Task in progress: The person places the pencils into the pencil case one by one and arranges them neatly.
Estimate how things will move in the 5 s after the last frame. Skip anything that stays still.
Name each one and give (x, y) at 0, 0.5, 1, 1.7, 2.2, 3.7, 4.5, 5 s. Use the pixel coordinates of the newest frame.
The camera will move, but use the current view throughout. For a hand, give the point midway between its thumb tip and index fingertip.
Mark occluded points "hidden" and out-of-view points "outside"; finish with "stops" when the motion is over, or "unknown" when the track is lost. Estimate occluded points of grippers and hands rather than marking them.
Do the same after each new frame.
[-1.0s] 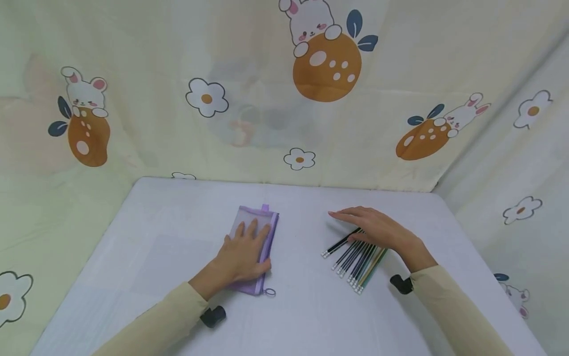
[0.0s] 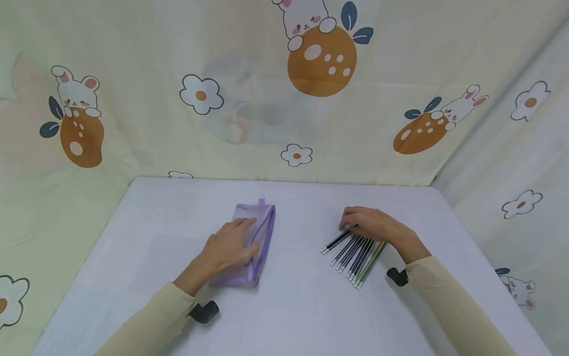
purple mesh zip pencil case: (250, 245) (249, 242) (246, 235) (244, 232) stops
black pencil with white eraser: (340, 237) (339, 235) (337, 233) (336, 225) (330, 218) (313, 212) (291, 213) (280, 212)
left hand: (266, 228) (262, 224) (251, 219) (246, 220) stops
right hand: (351, 229) (353, 231) (354, 229) (349, 222) (344, 216) (329, 206) (310, 203) (300, 201)

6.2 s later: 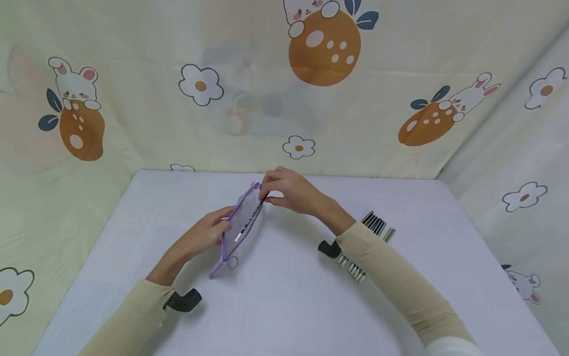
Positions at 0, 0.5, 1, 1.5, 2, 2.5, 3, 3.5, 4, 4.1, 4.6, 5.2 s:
black pencil with white eraser: (251, 220) (245, 225) (241, 228) hidden hidden hidden hidden hidden hidden hidden hidden hidden
right hand: (274, 200) (266, 206) (260, 215) (263, 213) (284, 218) (308, 224) (327, 224) (344, 222) (358, 220) (359, 219) (362, 220) (366, 222)

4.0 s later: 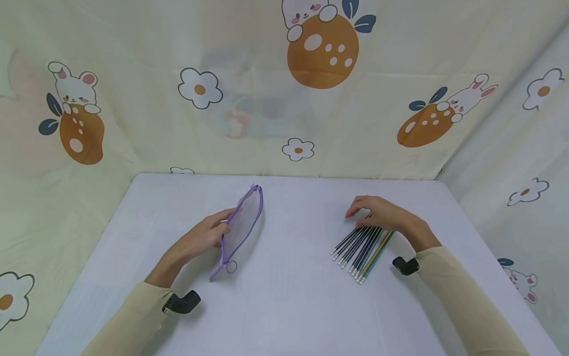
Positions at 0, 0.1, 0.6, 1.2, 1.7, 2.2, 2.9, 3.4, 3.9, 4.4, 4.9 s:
black pencil with white eraser: (350, 234) (350, 234) (350, 232) (349, 233) (348, 234) (347, 229) (331, 217) (316, 211) (299, 210) (280, 211) (267, 212)
right hand: (357, 221) (359, 220) (362, 221) (365, 224) (365, 224) (361, 222) (350, 212) (336, 205) (321, 200) (302, 198) (289, 196)

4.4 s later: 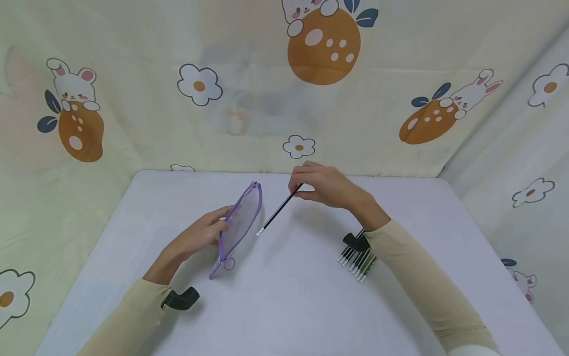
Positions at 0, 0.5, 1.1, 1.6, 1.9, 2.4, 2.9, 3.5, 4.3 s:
black pencil with white eraser: (280, 209) (267, 210) (251, 218) (245, 223) (243, 225) hidden hidden hidden hidden
right hand: (303, 195) (290, 194) (276, 198) (267, 205) (264, 209) (264, 213) (282, 212) (315, 215) (350, 214)

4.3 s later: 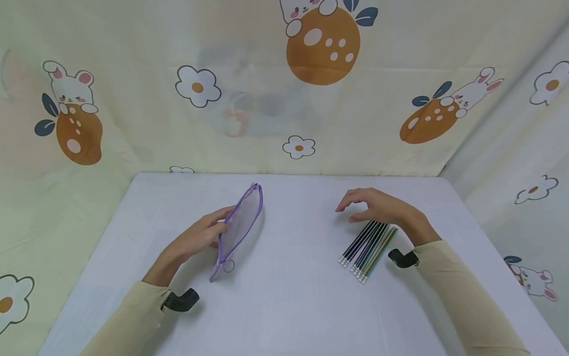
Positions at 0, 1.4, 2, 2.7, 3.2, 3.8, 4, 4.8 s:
black pencil with white eraser: (357, 238) (357, 238) (356, 236) (353, 234) (347, 223) (332, 216) (326, 214) (301, 205)
right hand: (350, 215) (367, 220) (368, 220) (371, 223) (362, 216) (349, 209) (343, 206) (322, 195)

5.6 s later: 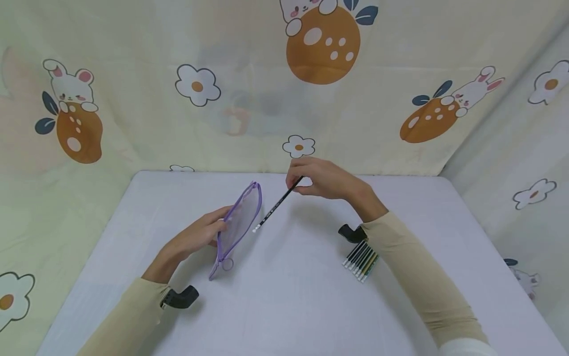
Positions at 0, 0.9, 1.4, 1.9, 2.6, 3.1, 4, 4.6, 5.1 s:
black pencil with white eraser: (278, 204) (259, 212) (252, 213) (245, 219) (240, 225) (237, 226) hidden hidden hidden
right hand: (301, 191) (283, 194) (276, 193) (269, 197) (260, 208) (264, 206) (314, 208) (348, 216) (367, 217)

